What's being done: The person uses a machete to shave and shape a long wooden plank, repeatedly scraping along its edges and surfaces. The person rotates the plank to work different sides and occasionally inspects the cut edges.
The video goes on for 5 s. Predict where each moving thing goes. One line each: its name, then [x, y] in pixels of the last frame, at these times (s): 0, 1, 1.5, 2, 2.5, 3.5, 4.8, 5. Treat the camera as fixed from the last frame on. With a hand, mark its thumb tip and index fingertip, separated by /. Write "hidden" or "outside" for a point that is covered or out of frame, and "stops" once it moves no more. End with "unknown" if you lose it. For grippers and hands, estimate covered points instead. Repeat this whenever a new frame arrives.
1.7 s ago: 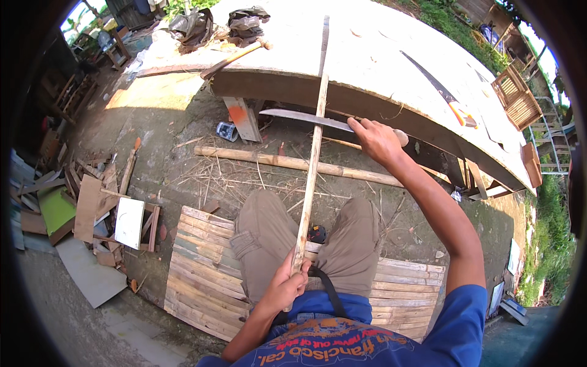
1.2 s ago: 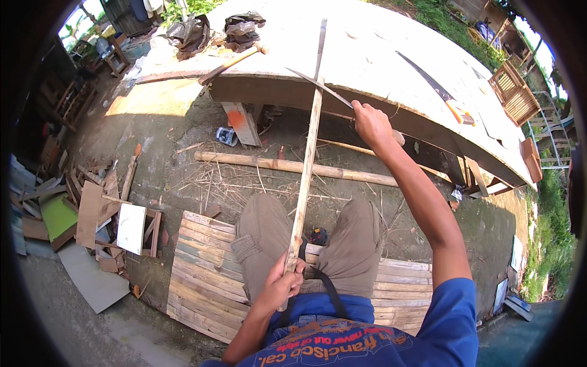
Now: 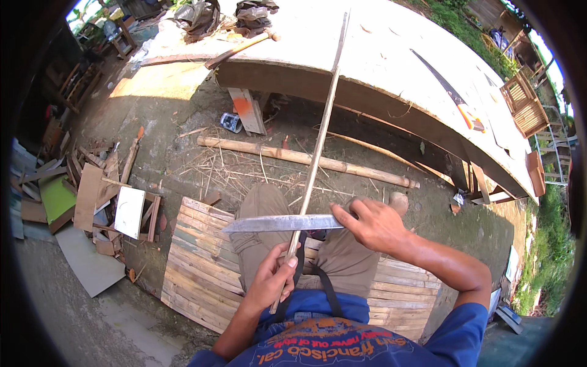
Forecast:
machete with wooden handle: [318, 222] [328, 194] [337, 149] [333, 140] [348, 103] [339, 159] [332, 142] [357, 110]
left hand: [295, 258]/[297, 244] [317, 262]/[310, 246] [307, 262]/[303, 249] [306, 254]/[304, 242] [301, 257]/[300, 244] [316, 259]/[322, 244] [308, 253]/[313, 236] [307, 250]/[312, 234]
right hand: [356, 217]/[340, 197] [368, 188]/[352, 171] [366, 165]/[353, 148] [370, 135]/[359, 122] [380, 111]/[377, 107] [363, 180]/[355, 164] [361, 143]/[361, 137] [370, 131]/[370, 125]

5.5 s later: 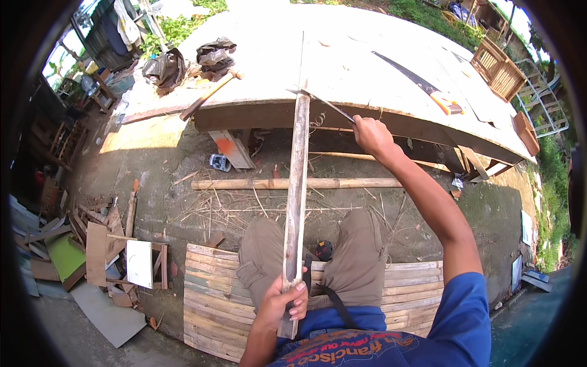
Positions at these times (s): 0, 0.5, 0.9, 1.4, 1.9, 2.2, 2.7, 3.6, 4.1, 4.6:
long split bamboo plank: [297, 182] [297, 183] [294, 185] [297, 183] [294, 182] [294, 184] [297, 186] [288, 190] [288, 180] [290, 176]
machete with wooden handle: [343, 114] [319, 162] [309, 184] [329, 125] [334, 124] [334, 122] [339, 120] [321, 128] [339, 202] [326, 238]
left hand: [301, 286]/[305, 270] [305, 285]/[310, 271] [305, 286]/[309, 273] [302, 285]/[307, 272] [295, 287]/[301, 272] [295, 285]/[303, 273] [297, 287]/[305, 275] [289, 291]/[299, 280] [272, 275]/[289, 269] [278, 256]/[296, 242]
right hand: [351, 133]/[352, 129] [338, 174]/[336, 167] [332, 184]/[328, 176] [336, 141]/[340, 136] [344, 139]/[347, 138] [344, 140]/[345, 137] [346, 140]/[347, 139] [344, 138]/[346, 139] [338, 206]/[331, 208] [323, 239]/[318, 239]

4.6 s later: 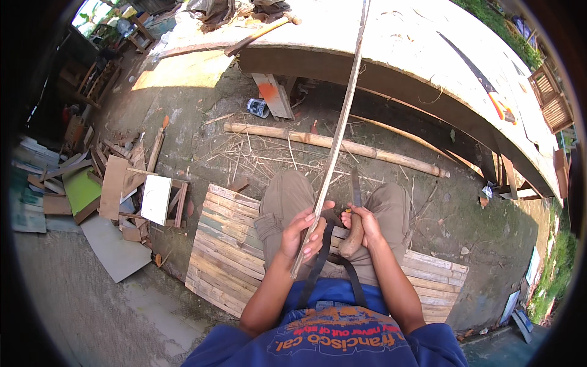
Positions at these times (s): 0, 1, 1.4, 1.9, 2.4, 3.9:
long split bamboo plank: [340, 130] [347, 138] [348, 122] [347, 93] outside [248, 50]
machete with wooden handle: [357, 206] [356, 209] [351, 210] [348, 208] [348, 210] [374, 87]
left hand: [308, 212]/[331, 203] [314, 214]/[335, 209] [333, 161]/[342, 162] [350, 68]/[356, 75] unknown
right hand: [354, 206]/[348, 204] [351, 207]/[350, 206] [348, 209]/[347, 206] [343, 211]/[342, 207] [341, 211]/[341, 207] [360, 110]/[366, 106]

